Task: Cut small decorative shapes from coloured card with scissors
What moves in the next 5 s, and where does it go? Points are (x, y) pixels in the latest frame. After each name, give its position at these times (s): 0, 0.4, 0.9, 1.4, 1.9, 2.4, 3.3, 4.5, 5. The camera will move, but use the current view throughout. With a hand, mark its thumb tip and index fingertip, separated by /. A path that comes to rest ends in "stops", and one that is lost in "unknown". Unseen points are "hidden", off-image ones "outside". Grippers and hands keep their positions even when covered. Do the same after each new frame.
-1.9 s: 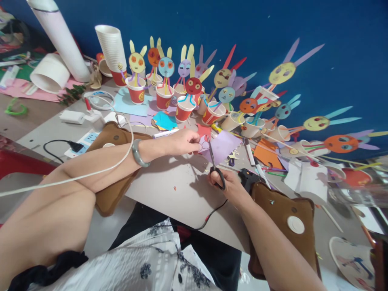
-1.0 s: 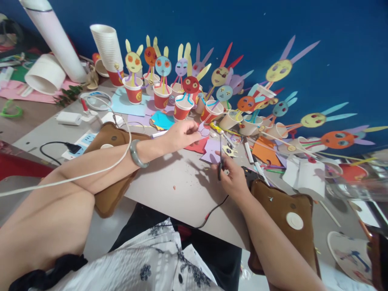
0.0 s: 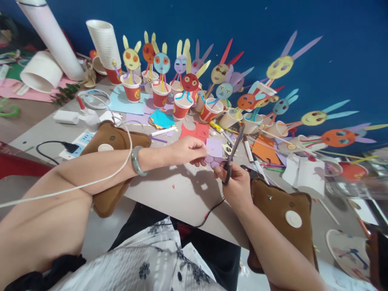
black-handled scissors: (230, 159) (230, 160) (227, 162) (217, 166) stops
small purple card with drawn circles: (213, 162) (213, 163) (213, 144) (216, 147) (217, 149) (214, 148) (214, 149) (215, 144) (214, 143)
left hand: (212, 152)/(207, 158) (210, 167)/(207, 164) (210, 145)/(203, 142) (217, 145)/(213, 150) (219, 147)/(212, 159) (223, 155)/(213, 168) (223, 157)/(213, 169) (215, 145)/(210, 154) (211, 146)/(208, 152)
right hand: (212, 167)/(218, 171) (212, 168)/(215, 172) (220, 173)/(212, 169) (211, 178)/(206, 179) (211, 176)/(207, 179) (212, 176)/(208, 177) (213, 174)/(209, 178) (211, 173)/(210, 180) (209, 173)/(209, 181)

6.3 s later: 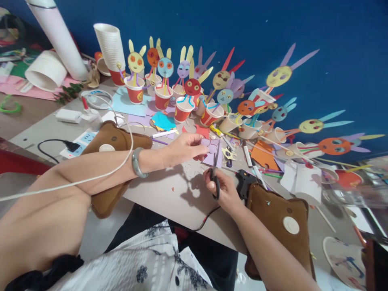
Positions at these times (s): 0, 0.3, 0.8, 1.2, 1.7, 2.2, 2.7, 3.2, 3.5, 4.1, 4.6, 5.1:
black-handled scissors: (215, 171) (215, 170) (216, 170) (216, 170) (216, 170) (214, 170) (214, 170) (214, 169) (216, 169) (223, 167) (220, 167) (218, 167)
right hand: (205, 180)/(209, 186) (207, 179)/(211, 185) (208, 179)/(211, 185) (208, 179)/(211, 185) (207, 179)/(211, 185) (207, 179)/(209, 185) (206, 179)/(209, 185) (207, 179)/(208, 185) (209, 178)/(210, 183) (217, 176)/(210, 176) (216, 176)/(208, 178) (214, 175)/(207, 178)

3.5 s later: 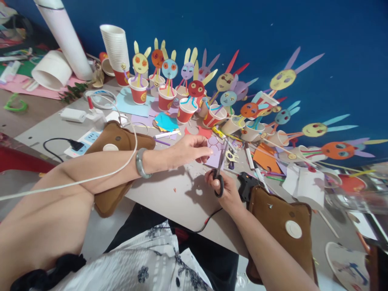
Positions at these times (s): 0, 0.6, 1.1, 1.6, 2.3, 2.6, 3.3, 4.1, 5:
right hand: (212, 179)/(212, 185) (220, 178)/(212, 178) (219, 178)/(210, 179) (217, 177)/(209, 179) (216, 176)/(209, 180) (216, 176)/(208, 180) (218, 180)/(210, 180) (211, 184)/(208, 186) (211, 183)/(210, 185)

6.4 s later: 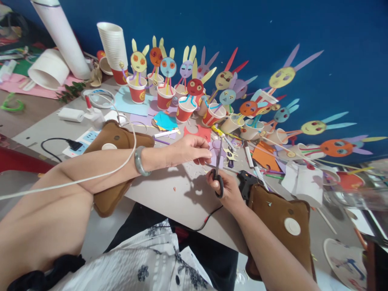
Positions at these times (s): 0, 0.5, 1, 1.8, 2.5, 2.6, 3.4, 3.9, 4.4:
left hand: (212, 155)/(209, 158) (211, 153)/(209, 155) (211, 151)/(208, 152) (209, 148)/(208, 148) (215, 150)/(209, 152) (214, 149)/(209, 151) (209, 145)/(208, 146) (213, 136)/(210, 143) (206, 142)/(204, 143)

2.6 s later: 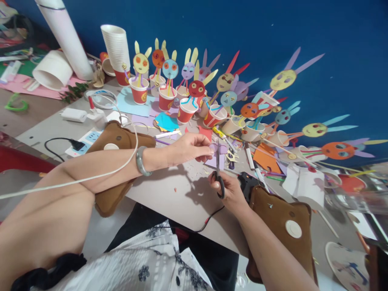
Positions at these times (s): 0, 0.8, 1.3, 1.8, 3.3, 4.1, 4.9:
black-handled scissors: (218, 171) (218, 171) (218, 170) (214, 170) (220, 167) (225, 167) (232, 169)
small purple card with drawn circles: (219, 150) (216, 148) (217, 148) (217, 151) hidden (211, 172) (219, 170)
left hand: (215, 150)/(210, 152) (210, 146)/(208, 147) (213, 137)/(211, 144) (206, 144)/(205, 144) (182, 162)/(181, 168) (207, 174)/(208, 169) (219, 175)/(213, 173)
right hand: (211, 181)/(212, 186) (212, 182)/(211, 186) (211, 182)/(211, 186) (206, 179)/(212, 188) (207, 174)/(212, 181) (209, 175)/(215, 179) (212, 176)/(217, 178)

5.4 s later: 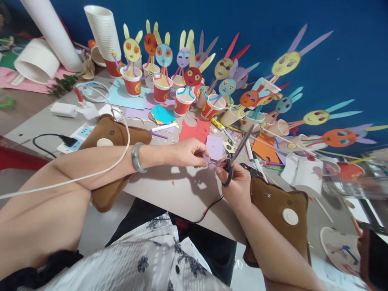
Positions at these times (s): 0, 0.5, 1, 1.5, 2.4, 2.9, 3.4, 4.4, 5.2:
black-handled scissors: (231, 161) (231, 161) (221, 164) (218, 164) stops
small purple card with drawn circles: (212, 162) (214, 162) (215, 145) (216, 147) (216, 147) (215, 146) (215, 145) stops
left hand: (208, 165)/(205, 166) (214, 170)/(208, 167) (217, 144)/(211, 146) (222, 150)/(214, 149) (218, 147)/(212, 148) (215, 147)/(211, 148) (214, 145)/(208, 146) stops
right hand: (211, 168)/(217, 170) (211, 168)/(215, 171) (212, 178)/(209, 174) (210, 178)/(207, 177) (212, 178)/(210, 179) stops

